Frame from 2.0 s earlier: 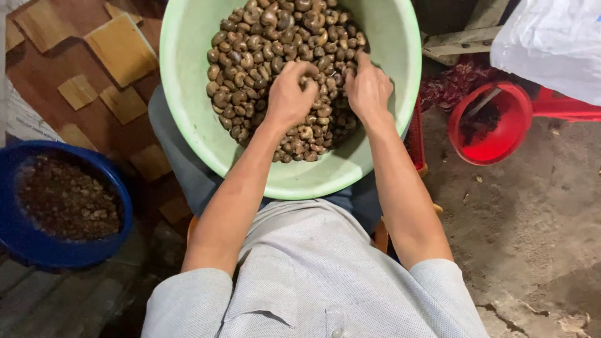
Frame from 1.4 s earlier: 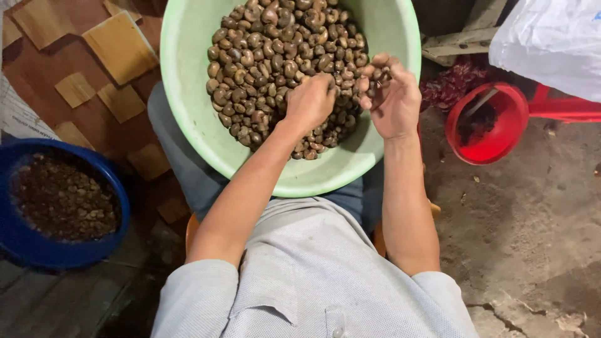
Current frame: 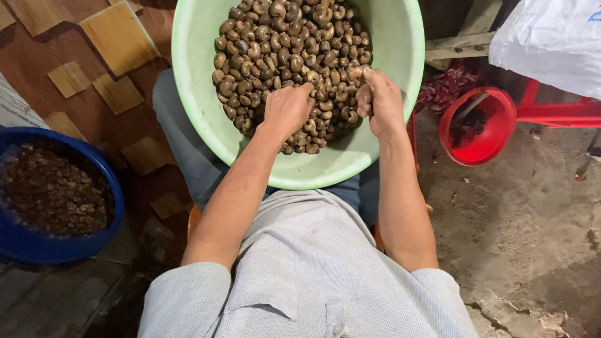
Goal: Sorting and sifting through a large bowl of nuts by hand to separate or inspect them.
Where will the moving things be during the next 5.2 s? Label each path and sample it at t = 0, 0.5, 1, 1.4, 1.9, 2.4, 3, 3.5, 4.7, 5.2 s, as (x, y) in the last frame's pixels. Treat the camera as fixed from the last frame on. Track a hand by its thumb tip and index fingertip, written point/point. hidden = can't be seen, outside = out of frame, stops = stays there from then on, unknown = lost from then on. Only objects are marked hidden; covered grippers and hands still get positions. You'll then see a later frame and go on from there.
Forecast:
handful of brown cashew nuts: (367, 92) (368, 92) (369, 91) (370, 91) hidden hidden (384, 102) hidden (371, 111) (352, 117)
left hand: (308, 102)/(308, 90) (295, 115)/(297, 96) (298, 92)/(307, 96) (303, 104)/(306, 89) (303, 85)/(312, 77) (294, 65)/(296, 83) (308, 116)/(311, 103) (311, 112)/(309, 107) (266, 120)/(264, 117) (282, 134)/(274, 126)
right hand: (369, 70)/(358, 74) (341, 91)/(340, 86) (334, 93)/(339, 97) (379, 66)/(369, 72) (326, 93)/(321, 90) (314, 108)/(316, 103) (399, 74)/(387, 85) (340, 100)/(340, 95) (361, 92)/(355, 80) (331, 104)/(331, 104)

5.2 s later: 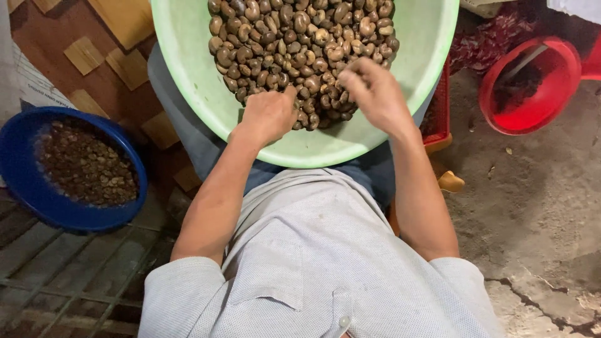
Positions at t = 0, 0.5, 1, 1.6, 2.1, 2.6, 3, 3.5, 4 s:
handful of brown cashew nuts: (365, 93) (343, 100) (323, 107) (358, 106) (418, 196) hidden hidden hidden hidden
left hand: (292, 111)/(282, 102) (271, 80)/(287, 75) (322, 77)/(326, 78) (301, 81)/(309, 73) (266, 108)/(266, 117) (288, 118)/(296, 112) (339, 89)/(331, 95) (336, 92)/(336, 83) (331, 103)/(330, 101)
right hand: (343, 77)/(344, 77) (331, 96)/(341, 90) (323, 80)/(307, 88) (380, 71)/(349, 79) (421, 176)/(412, 179) (399, 190)/(412, 189) (443, 111)/(451, 98) (368, 76)/(365, 59) (357, 83)/(356, 64)

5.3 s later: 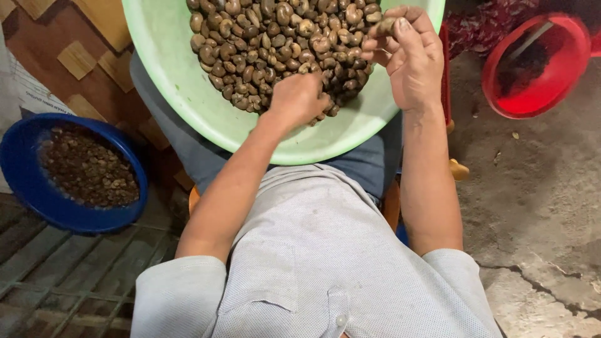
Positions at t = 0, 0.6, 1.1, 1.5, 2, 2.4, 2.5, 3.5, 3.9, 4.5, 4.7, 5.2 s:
handful of brown cashew nuts: (385, 30) (376, 30) (369, 29) (370, 33) (371, 37) (372, 41) (391, 38) hidden hidden hidden hidden hidden
left hand: (320, 101)/(314, 95) (293, 80)/(298, 92) (315, 83)/(318, 77) (322, 86)/(323, 85) (302, 79)/(297, 96) (311, 90)/(313, 89) (311, 93)/(311, 90) (269, 61)/(263, 48) (272, 104)/(275, 104) (257, 87)/(256, 77) (270, 72)/(263, 59) (248, 73)/(242, 64)
right hand: (402, 24)/(393, 13) (330, 72)/(344, 61) (370, 30)/(370, 20) (357, 35)/(376, 0) (336, 61)/(339, 53) (377, 26)/(367, 25) (419, 14)/(391, 13) (314, 104)/(317, 93) (330, 93)/(331, 84) (314, 94)/(313, 86) (312, 100)/(313, 89) (285, 60)/(277, 41)

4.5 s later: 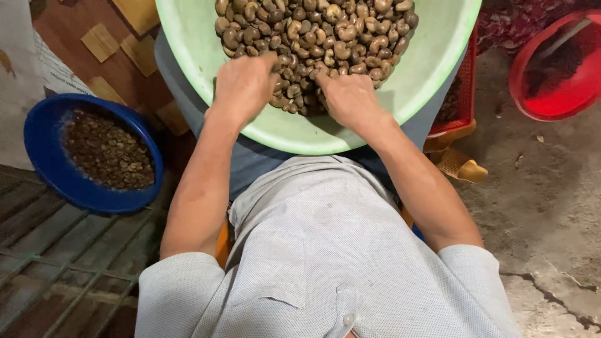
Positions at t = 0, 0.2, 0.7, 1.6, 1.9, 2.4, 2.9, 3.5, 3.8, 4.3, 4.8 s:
handful of brown cashew nuts: hidden hidden hidden (365, 21) (365, 29) (364, 41) (364, 51) (344, 63) (334, 69) (318, 78) (337, 83)
small bunch of brown cashew nuts: hidden hidden hidden (265, 54) (248, 66) (239, 62) (238, 70) (237, 80) (232, 73) (252, 64) hidden
left hand: (272, 77)/(271, 67) (285, 63)/(279, 49) (264, 63)/(258, 54) (280, 31)/(280, 25) (241, 41)/(254, 38) (240, 24)/(251, 25) (288, 85)/(287, 76) (247, 51)/(255, 49) (228, 34)/(239, 36) (265, 43)/(273, 48) (257, 67)/(260, 53)
right hand: (330, 87)/(329, 79) (327, 93)/(329, 81) (302, 50)/(294, 31) outside (332, 13)/(336, 34) (305, 59)/(303, 57) (362, 16)/(355, 33) (319, 49)/(319, 48) (276, 90)/(271, 90) (309, 55)/(299, 60) (331, 43)/(317, 59)

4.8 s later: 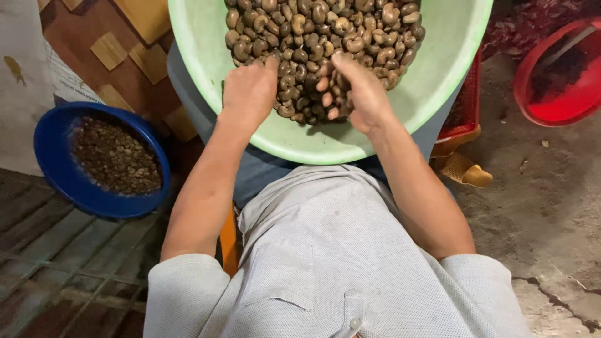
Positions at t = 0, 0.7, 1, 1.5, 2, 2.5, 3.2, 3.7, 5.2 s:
handful of brown cashew nuts: (342, 94) (340, 112) (417, 149) (435, 216) hidden hidden hidden hidden hidden
handful of brown cashew nuts: hidden hidden hidden hidden hidden hidden hidden (383, 13) (369, 16)
left hand: (263, 76)/(266, 64) (359, 116)/(358, 92) (319, 74)/(318, 60) (330, 39)/(336, 29) (283, 37)/(295, 24) (306, 48)/(311, 40) (302, 54)/(302, 57) (326, 34)/(315, 24) (284, 40)/(305, 20)
right hand: (337, 55)/(322, 70) (352, 65)/(335, 84) (436, 108)/(414, 130) (435, 203)/(426, 202) (436, 175)/(447, 168) (336, 42)/(333, 26) (328, 38)/(339, 23) (402, 4)/outside outside

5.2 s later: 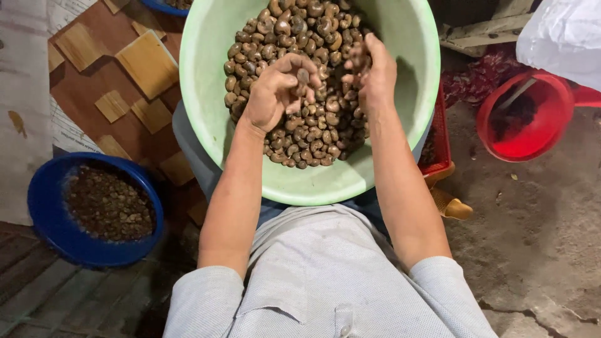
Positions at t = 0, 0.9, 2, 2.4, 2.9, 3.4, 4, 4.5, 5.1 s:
handful of brown cashew nuts: (361, 64) (380, 63) (347, 91) (356, 83) (367, 73) (379, 62) (362, 63) (387, 55) hidden
small bunch of brown cashew nuts: (300, 83) hidden (287, 85) (294, 85) hidden hidden hidden hidden (305, 43)
left hand: (293, 83)/(311, 68) (311, 103)/(302, 98) (290, 59)/(297, 59) (295, 69)/(301, 64) (290, 45)/(293, 37) (310, 41)/(303, 11) (304, 41)/(305, 39) (335, 35)/(332, 23) (300, 10)/(317, 10)
right hand: (373, 38)/(357, 45) (402, 43)/(384, 42) (344, 65)/(340, 73) (353, 19)/(353, 36) (335, 37)/(336, 50) (393, 22)/(386, 41) (354, 24)/(353, 18) (404, 15)/(387, 37) (356, 49)/(359, 38)

